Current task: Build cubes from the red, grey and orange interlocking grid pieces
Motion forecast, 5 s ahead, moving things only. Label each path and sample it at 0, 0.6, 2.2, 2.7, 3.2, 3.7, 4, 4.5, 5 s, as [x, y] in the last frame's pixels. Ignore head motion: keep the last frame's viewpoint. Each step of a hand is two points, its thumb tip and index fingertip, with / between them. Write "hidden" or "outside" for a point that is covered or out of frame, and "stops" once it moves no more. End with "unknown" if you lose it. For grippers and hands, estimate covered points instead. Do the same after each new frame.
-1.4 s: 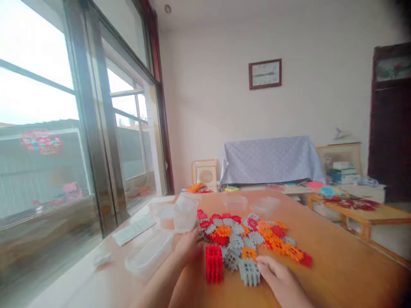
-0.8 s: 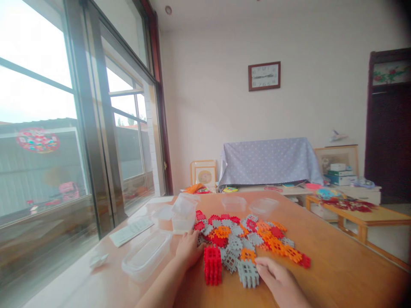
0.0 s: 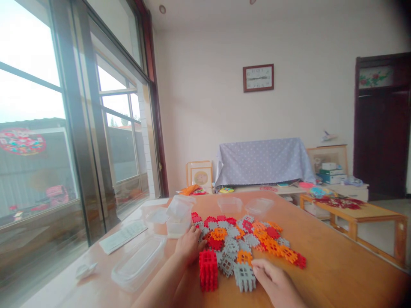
grey grid piece: hidden [198, 226] [186, 262] [166, 278] outside outside outside outside [246, 270]
left hand: [206, 241]/[202, 238] [201, 234]/[202, 235] [185, 269]/[187, 260] [160, 278]/[172, 274] outside outside outside outside outside
right hand: [255, 269]/[251, 269] [256, 268]/[251, 268] [257, 269]/[251, 267] [258, 271]/[253, 269] [251, 299]/[244, 285] outside outside/[247, 302] outside/[245, 306] [257, 285]/[251, 263]

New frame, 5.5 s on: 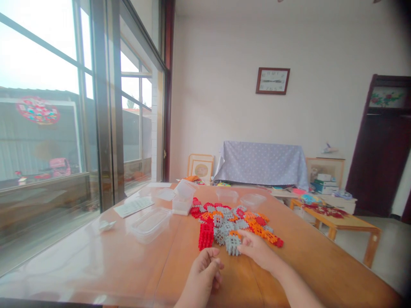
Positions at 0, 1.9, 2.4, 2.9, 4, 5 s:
stack of red grid pieces: [206, 237] [198, 238] [190, 238] hidden [193, 235] [193, 235]
left hand: [221, 259]/[218, 256] [184, 226]/[199, 229] [180, 224]/[196, 228] unknown

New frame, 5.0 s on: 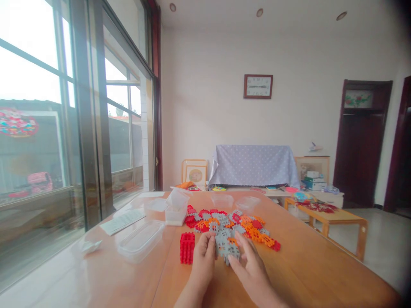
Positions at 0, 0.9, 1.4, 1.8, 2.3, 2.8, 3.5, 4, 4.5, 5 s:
grey grid piece: hidden hidden hidden hidden [214, 228] [214, 228] [214, 228] [214, 228] [249, 251] [252, 255]
left hand: [214, 237]/[216, 238] [215, 242]/[216, 240] [223, 259]/[222, 243] [226, 259]/[227, 247] [215, 255]/[219, 247] [214, 254]/[216, 250] [215, 252]/[217, 252] stops
right hand: [234, 256]/[237, 234] [237, 250]/[236, 235] [238, 261]/[237, 244] [236, 261]/[235, 250] [244, 248]/[242, 243] [247, 241]/[244, 241] [221, 232]/[215, 222] [217, 226]/[216, 224] [252, 242]/[252, 242] [257, 264]/[251, 248]

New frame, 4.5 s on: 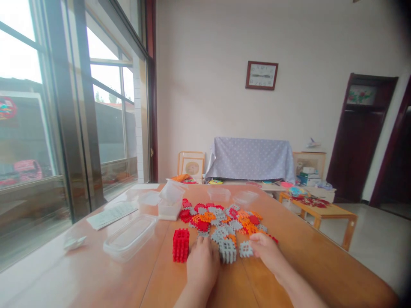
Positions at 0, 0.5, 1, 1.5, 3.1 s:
grey grid piece: [246, 249] [249, 253] [229, 242] [229, 244] hidden
right hand: [250, 240]/[249, 239] [254, 262]/[248, 246] [239, 251]/[230, 231] [237, 250]/[229, 233] unknown

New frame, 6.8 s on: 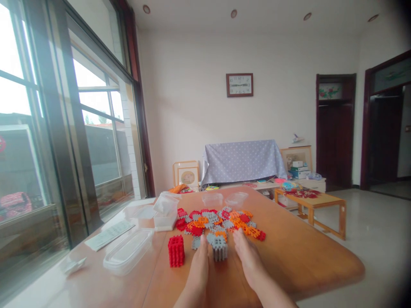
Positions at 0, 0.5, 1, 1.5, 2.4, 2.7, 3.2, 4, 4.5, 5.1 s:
grey grid piece: hidden hidden hidden hidden [230, 230] [231, 230] [231, 225] [216, 239] hidden hidden

